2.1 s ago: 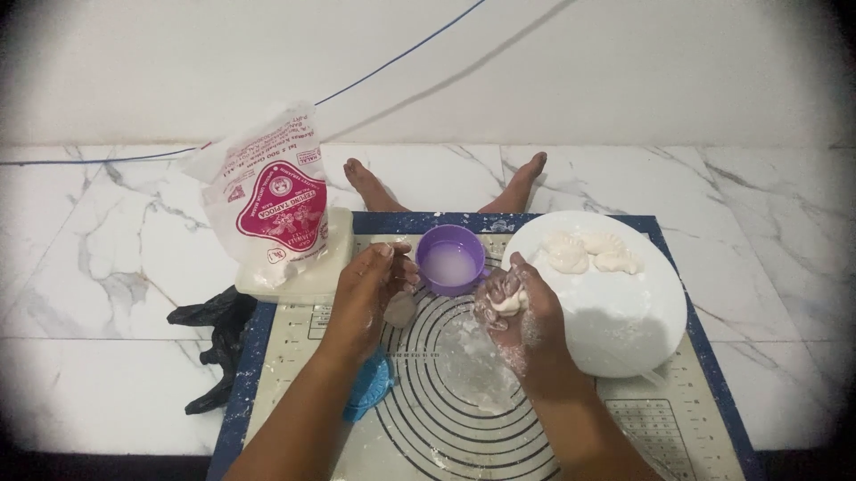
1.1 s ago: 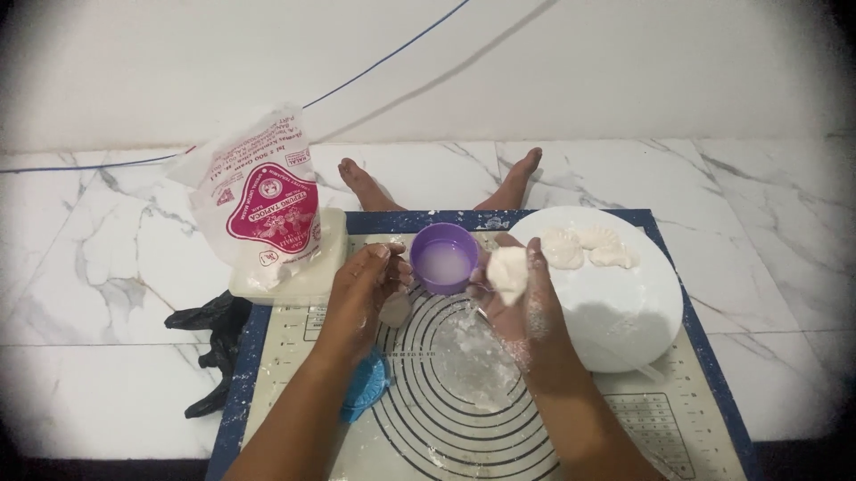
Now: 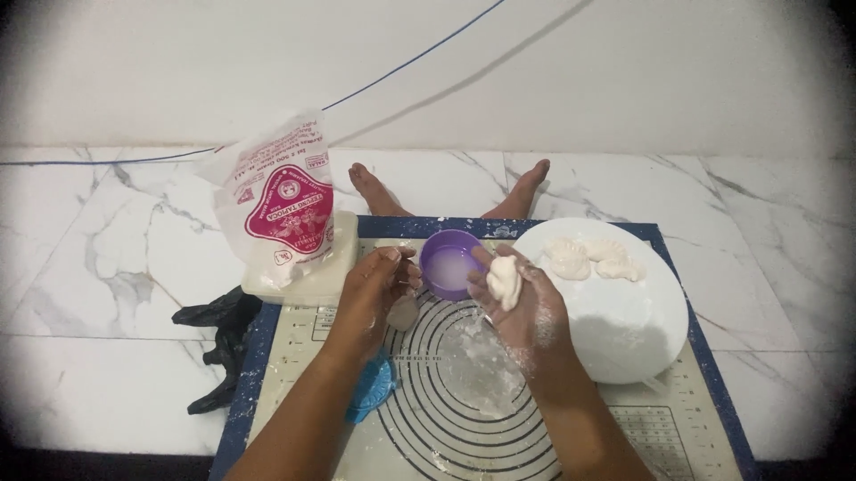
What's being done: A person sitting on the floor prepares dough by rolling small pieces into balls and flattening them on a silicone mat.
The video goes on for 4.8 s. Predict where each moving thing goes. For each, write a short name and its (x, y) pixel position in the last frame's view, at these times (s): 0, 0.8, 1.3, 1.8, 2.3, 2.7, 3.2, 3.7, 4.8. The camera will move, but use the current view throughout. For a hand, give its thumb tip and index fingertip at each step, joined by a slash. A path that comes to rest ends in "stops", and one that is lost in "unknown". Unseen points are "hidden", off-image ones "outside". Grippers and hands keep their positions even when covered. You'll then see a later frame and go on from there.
white dough ball: (504, 281) (519, 309) (508, 289) (525, 290) (520, 309) (522, 303) (517, 288) (524, 310) (525, 296)
right hand: (519, 261)/(503, 245) (535, 253)/(521, 292) (538, 264)/(515, 260) (553, 259)/(525, 255) (528, 256)/(517, 295) (532, 253)/(521, 289) (535, 251)/(517, 257) (524, 255)/(527, 296) (529, 253)/(515, 287)

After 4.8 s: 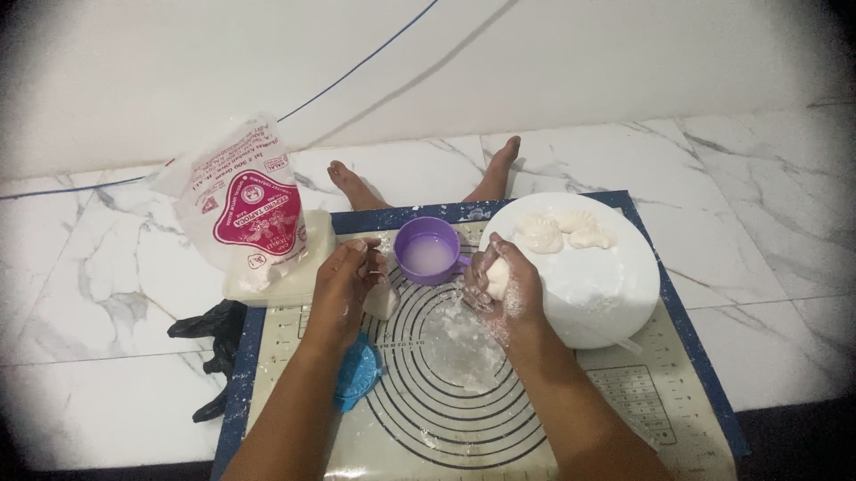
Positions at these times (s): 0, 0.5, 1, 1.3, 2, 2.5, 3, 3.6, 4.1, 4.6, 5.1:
white dough ball: (498, 278) (496, 278) (490, 269) (480, 267) (470, 260) (493, 286) (424, 289) (359, 277) (365, 294) (365, 295) (352, 262)
left hand: (362, 243)/(379, 239) (359, 242)/(377, 239) (358, 242)/(377, 240) (359, 243)/(378, 240) (359, 243)/(378, 242) (359, 244)/(378, 240) (445, 302)/(434, 247) (364, 256)/(367, 256) (367, 246)/(366, 283) (364, 245)/(366, 284) (334, 239)/(352, 234)
right hand: (499, 236)/(487, 270) (513, 233)/(487, 264) (511, 231)/(484, 246) (493, 234)/(472, 245) (489, 240)/(471, 231) (495, 239)/(493, 271) (486, 240)/(420, 244) (513, 229)/(466, 229) (501, 229)/(463, 235) stops

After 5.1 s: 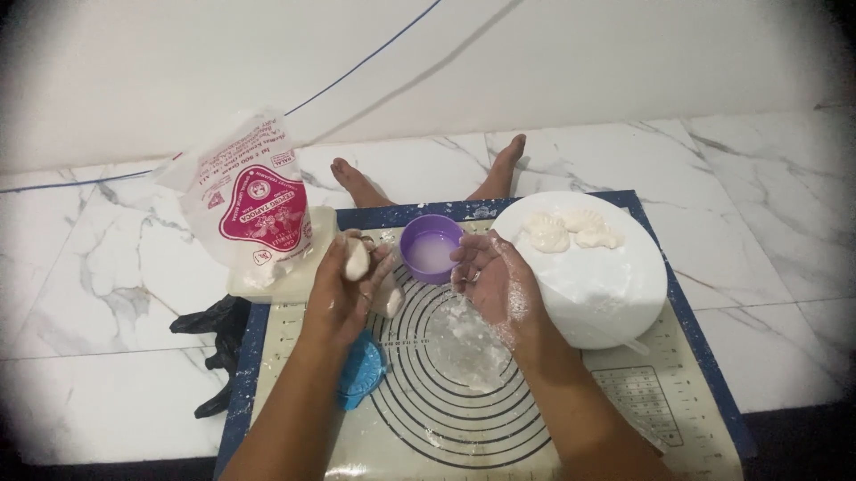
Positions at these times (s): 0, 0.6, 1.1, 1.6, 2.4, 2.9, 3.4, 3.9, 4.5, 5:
white dough ball: (356, 261) (363, 290) (365, 291) (360, 272) (365, 291) (374, 253) (364, 285) (367, 292) (373, 259) (360, 285)
left hand: (338, 238)/(356, 232) (354, 238)/(354, 277) (350, 242)/(361, 279) (359, 248)/(361, 230) (353, 239)/(365, 283) (358, 235)/(375, 226) (354, 237)/(362, 268) (362, 238)/(366, 278) (366, 247)/(369, 226) (378, 279)/(366, 271)

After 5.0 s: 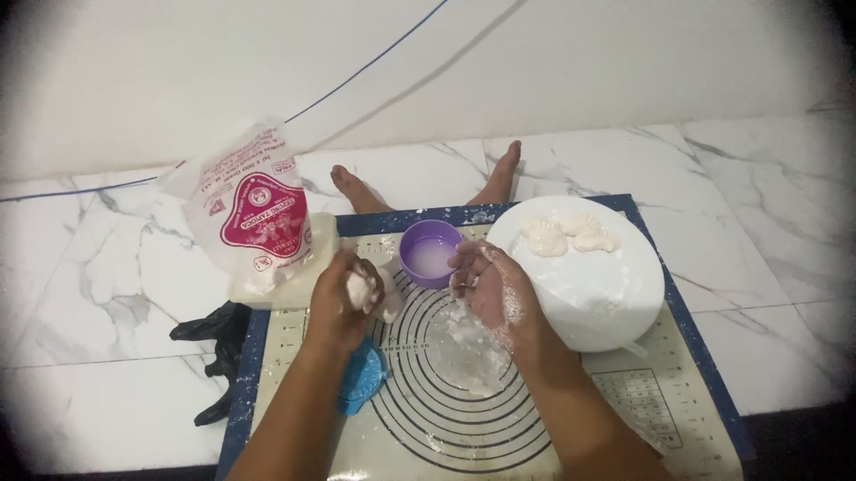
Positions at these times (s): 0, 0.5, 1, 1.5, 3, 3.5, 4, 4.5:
white dough ball: (358, 289) (369, 300) (371, 261) (358, 288) (359, 291) (361, 293) (360, 269) (364, 295)
left hand: (376, 282)/(364, 274) (366, 244)/(366, 288) (360, 251)/(366, 238) (351, 248)/(360, 273) (347, 242)/(356, 277) (353, 244)/(360, 279) (347, 242)/(365, 239) (357, 241)/(362, 284)

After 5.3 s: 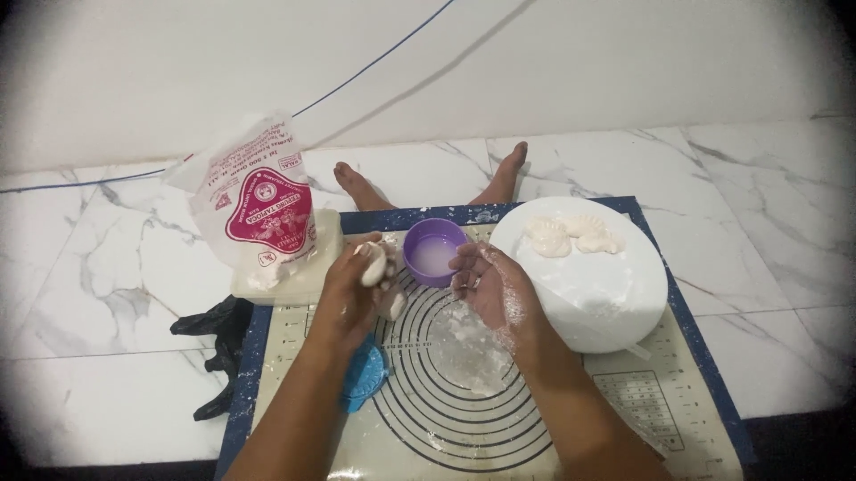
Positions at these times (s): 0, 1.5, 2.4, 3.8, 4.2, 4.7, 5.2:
white dough ball: (373, 265) (362, 276) (375, 264) (391, 271) (421, 293) (419, 283) (418, 285)
left hand: (367, 246)/(377, 235) (359, 252)/(366, 248) (373, 254)/(369, 244) (402, 277)/(394, 245) (424, 301)/(419, 256) (422, 294)/(413, 253) (421, 293)/(409, 258)
right hand: (489, 245)/(464, 249) (491, 244)/(464, 246) (486, 249)/(460, 252) (475, 253)/(454, 250) (417, 319)/(419, 268) (416, 304)/(425, 259) (413, 304)/(424, 261)

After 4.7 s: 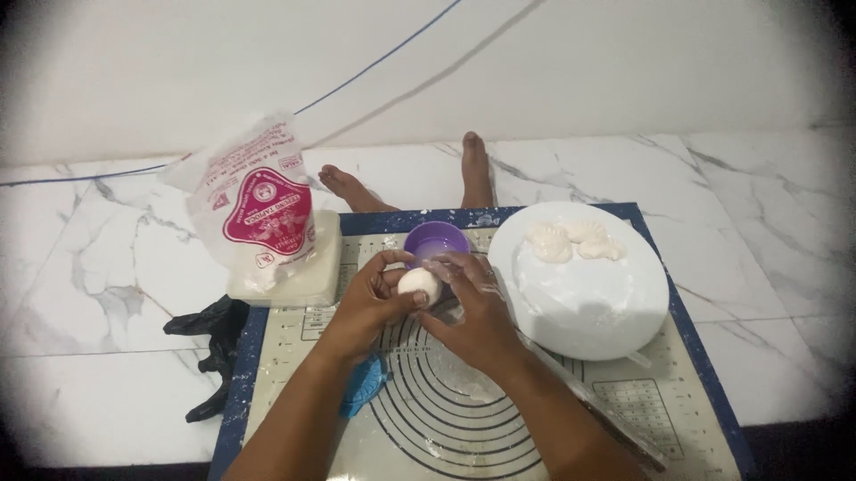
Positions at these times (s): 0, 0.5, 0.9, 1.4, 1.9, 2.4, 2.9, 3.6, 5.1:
left hand: (422, 299)/(413, 256) (421, 297)/(409, 261) (422, 297)/(408, 262) (420, 296)/(406, 264) (420, 295)/(403, 267) (420, 294)/(403, 269) (419, 292)/(400, 271) (415, 283)/(398, 255) (421, 294)/(415, 274)
right hand: (416, 308)/(425, 263) (413, 308)/(425, 265) (413, 307)/(426, 265) (413, 308)/(425, 265) (413, 308)/(427, 267) (411, 310)/(424, 266) (412, 311)/(425, 266) (433, 279)/(435, 259) (441, 278)/(435, 277)

